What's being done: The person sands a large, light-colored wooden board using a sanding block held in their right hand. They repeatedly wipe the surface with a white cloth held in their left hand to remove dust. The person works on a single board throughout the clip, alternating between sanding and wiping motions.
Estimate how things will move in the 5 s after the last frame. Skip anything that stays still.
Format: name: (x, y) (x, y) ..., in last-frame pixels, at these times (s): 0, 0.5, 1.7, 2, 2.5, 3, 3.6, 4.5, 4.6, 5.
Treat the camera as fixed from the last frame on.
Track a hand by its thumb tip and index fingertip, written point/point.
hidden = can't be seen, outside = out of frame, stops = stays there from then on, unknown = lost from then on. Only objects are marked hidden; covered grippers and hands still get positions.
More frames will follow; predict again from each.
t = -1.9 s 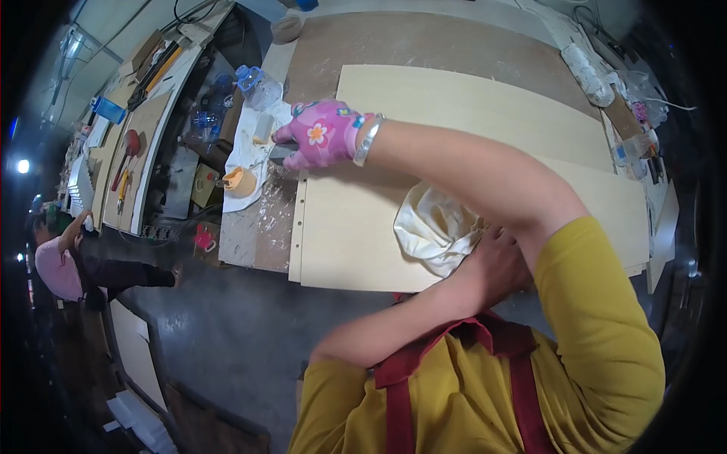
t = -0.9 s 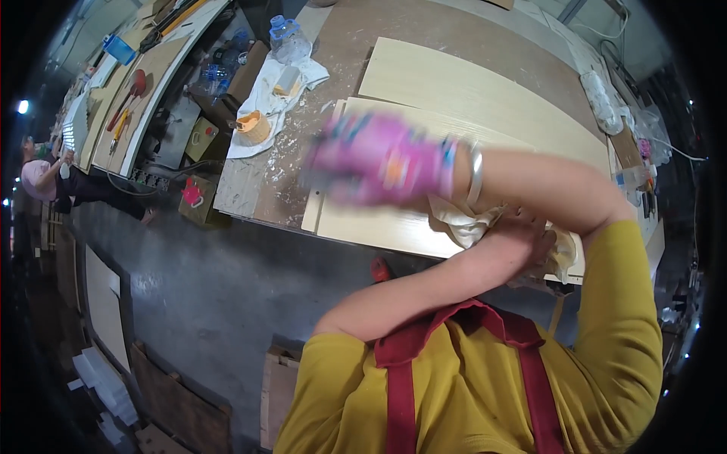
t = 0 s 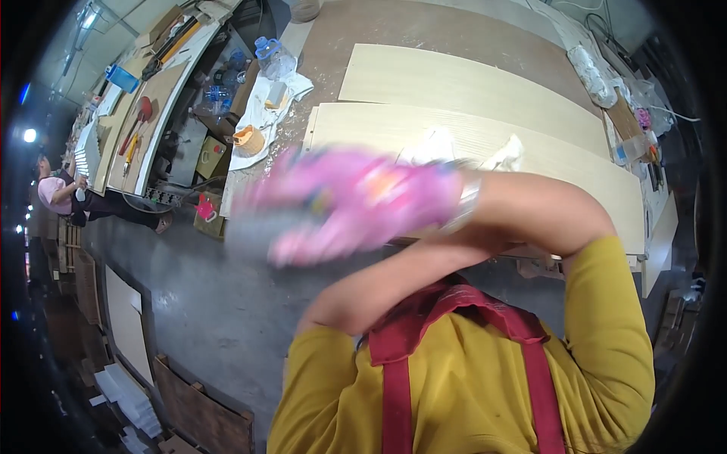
gray sanding block: (264, 233) (530, 250) (523, 230) (613, 270) (570, 230) (576, 238) (630, 251) (636, 216) stops
white cloth: (454, 153) (364, 87) (499, 111) (498, 113) (491, 111) (525, 117) (579, 144) (425, 205) (293, 195) (540, 163)
left hand: (512, 251)/(523, 217) (358, 110)/(343, 92) (487, 127)/(478, 112) (486, 124)/(480, 111) (480, 126)/(473, 116) (516, 131)/(508, 120) (571, 154)/(568, 146) (434, 220)/(434, 199) (311, 222)/(302, 219) (577, 188)/(578, 165)
right hand: (286, 260)/(256, 203) (533, 280)/(529, 243) (520, 260)/(552, 223) (601, 273)/(619, 264) (573, 251)/(599, 230) (556, 258)/(584, 222) (619, 257)/(635, 243) (633, 231)/(642, 220) (635, 231)/(643, 217) (638, 227)/(641, 213)

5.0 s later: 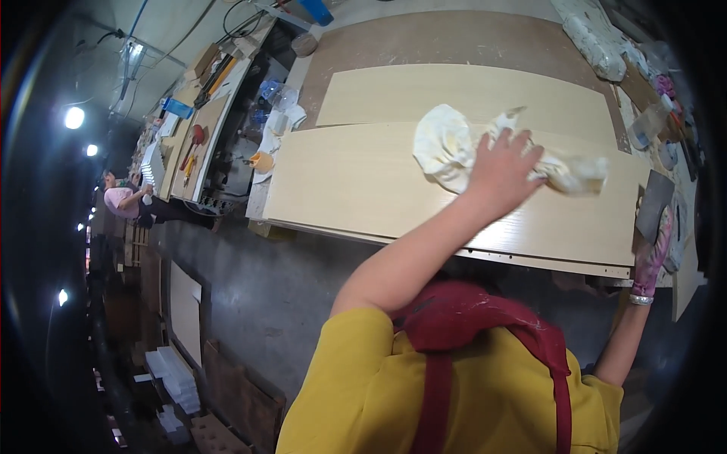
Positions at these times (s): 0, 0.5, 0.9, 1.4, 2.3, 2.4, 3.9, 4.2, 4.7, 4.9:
gray sanding block: (654, 204) (648, 207) (649, 205) (650, 199) (643, 222) (643, 225) (649, 255) (644, 254) (637, 381) (644, 342)
white cloth: (477, 153) (228, 186) (452, 137) (439, 131) (412, 30) (417, 30) (300, 144) (581, 168) (625, 148) (640, 275)
plain light wooden board: (460, 187) (460, 187) (460, 187) (494, 175) (490, 76) (496, 84) (506, 96) stops
left hand: (534, 175)/(532, 148) (223, 180)/(218, 169) (465, 160)/(470, 113) (474, 121)/(450, 120) (444, 20)/(440, 15) (445, 22)/(441, 17) (325, 131)/(304, 123) (579, 197)/(581, 173) (638, 157)/(631, 143) (620, 311)/(633, 302)
right hand: (658, 226)/(662, 206) (658, 218)/(659, 199) (658, 214)/(659, 189) (653, 199)/(662, 185) (657, 243)/(657, 222) (657, 244)/(657, 222) (659, 278)/(656, 247) (655, 283)/(656, 254) (639, 397)/(648, 374) (648, 355)/(652, 336)

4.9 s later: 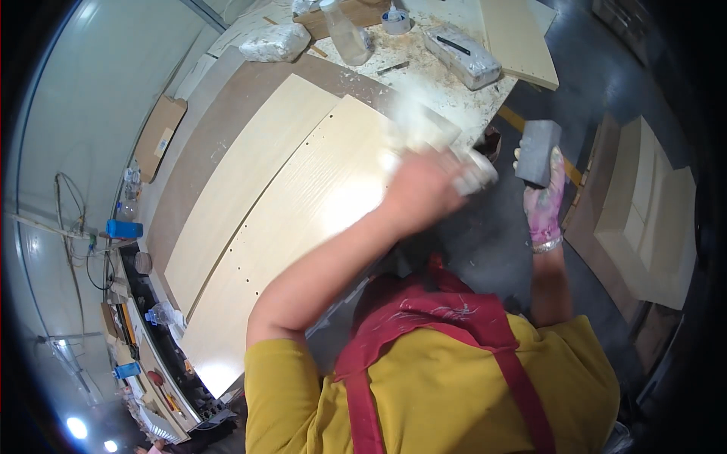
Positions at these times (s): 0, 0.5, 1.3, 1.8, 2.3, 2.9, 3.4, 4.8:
gray sanding block: (537, 152) (438, 162) (423, 137) (365, 91) (333, 76) (327, 80) (234, 218) (195, 312)
white cloth: (437, 148) (284, 179) (287, 174) (292, 174) (288, 177) (282, 170) (272, 322) (250, 338)
left hand: (460, 191)/(462, 169) (289, 170)/(276, 177) (296, 171)/(280, 170) (301, 170)/(285, 174) (297, 172)/(283, 177) (288, 166)/(278, 159) (290, 332)/(272, 301) (268, 339)/(247, 324)
right hand: (555, 151)/(539, 137) (437, 178)/(437, 136) (423, 154)/(418, 113) (364, 103)/(367, 77) (330, 86)/(335, 70) (324, 92)/(326, 72) (241, 220)/(242, 208) (192, 320)/(186, 302)

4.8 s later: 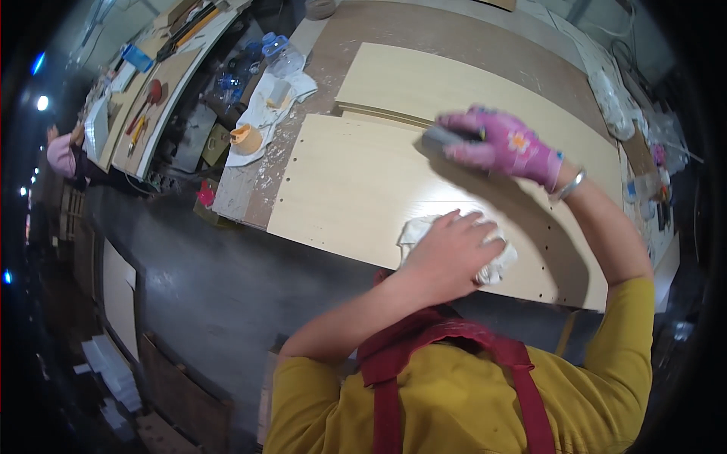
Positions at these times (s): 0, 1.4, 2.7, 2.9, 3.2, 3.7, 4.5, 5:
gray sanding block: (446, 141) (276, 206) (365, 61) (556, 152) (561, 245) (290, 245) (457, 277) (468, 273)
white cloth: (454, 244) (457, 227) (459, 238) (326, 122) (351, 128) (360, 120) (345, 111) (505, 152)
left hand: (480, 273)/(497, 244) (506, 244)/(507, 233) (499, 260)/(499, 233) (361, 110)/(346, 95) (367, 142)/(357, 117) (367, 134)/(361, 110) (347, 125)/(347, 106) (505, 173)/(511, 147)
right hand: (445, 144)/(438, 113) (285, 212)/(265, 183) (362, 68)/(360, 43) (565, 148)/(560, 112) (557, 275)/(568, 227) (304, 259)/(281, 237) (435, 304)/(467, 260) (445, 297)/(475, 265)

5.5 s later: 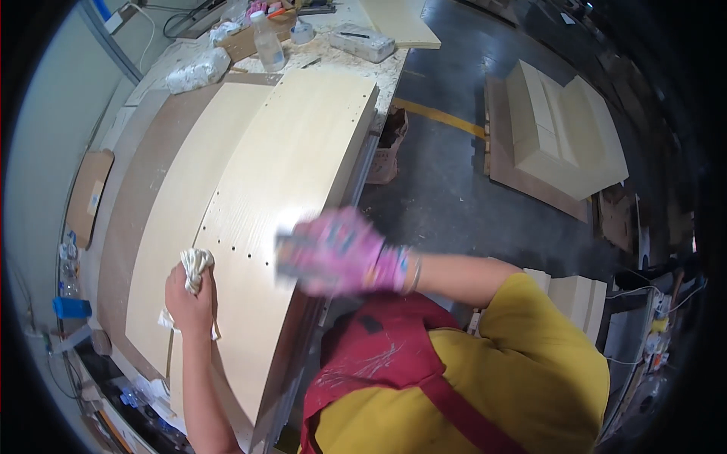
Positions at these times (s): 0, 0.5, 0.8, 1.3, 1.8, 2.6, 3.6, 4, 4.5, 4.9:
gray sanding block: (293, 257) (367, 100) (343, 130) (331, 87) (349, 65) (345, 71) (414, 81) (418, 104) (399, 85) (332, 68)
white cloth: (195, 274) (191, 277) (193, 277) (292, 183) outside (253, 329) (240, 271) (326, 83) (157, 236) (185, 302)
light wooden board with drilled holes: (267, 216) (267, 216) (267, 216) (267, 216) (267, 216) (267, 216) (267, 216) (267, 216) (267, 216) (261, 246)
left hand: (203, 271)/(191, 263) (203, 279)/(192, 274) (201, 278)/(194, 271) (349, 184)/(324, 154) (256, 453)/(241, 453) (312, 291)/(279, 265) (289, 310)/(295, 261) (376, 105)/(376, 86) (174, 221)/(158, 229) (205, 307)/(189, 294)
right hand: (309, 282)/(283, 245) (366, 124)/(366, 96) (347, 158)/(338, 125) (342, 85)/(326, 69) (360, 58)/(347, 49) (361, 70)/(346, 58) (438, 71)/(413, 67) (432, 93)/(414, 97) (410, 75)/(396, 75) (338, 55)/(332, 63)

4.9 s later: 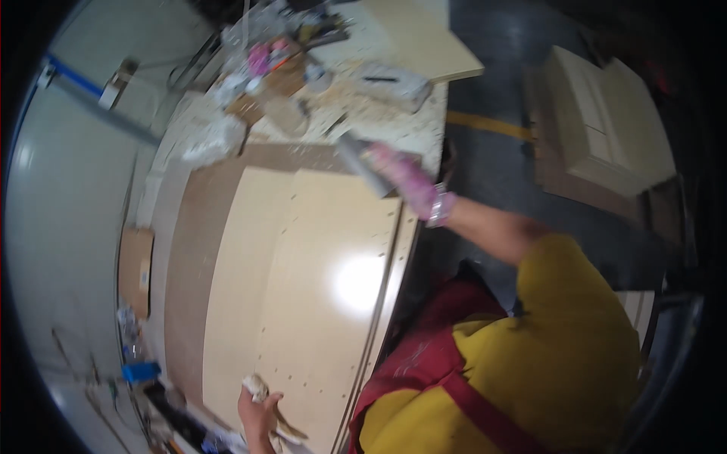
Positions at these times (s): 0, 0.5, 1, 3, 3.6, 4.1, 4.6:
gray sanding block: (363, 162) (373, 120) (366, 106) (439, 143) (382, 210) (371, 255) (404, 162)
white cloth: (259, 394) (191, 401) (310, 451) (270, 259) (273, 255) stops
light wooden board with drilled holes: (318, 301) (284, 284) (327, 295) (328, 289) stops
left hand: (277, 395)/(261, 386) (205, 401)/(197, 395) (319, 441)/(310, 435) (286, 235)/(271, 237) stops
right hand: (367, 152)/(362, 146) (398, 96)/(367, 103) (375, 91)/(362, 89) (434, 165)/(420, 138) (399, 208)/(377, 170) (386, 266)/(355, 238) (404, 165)/(402, 144)

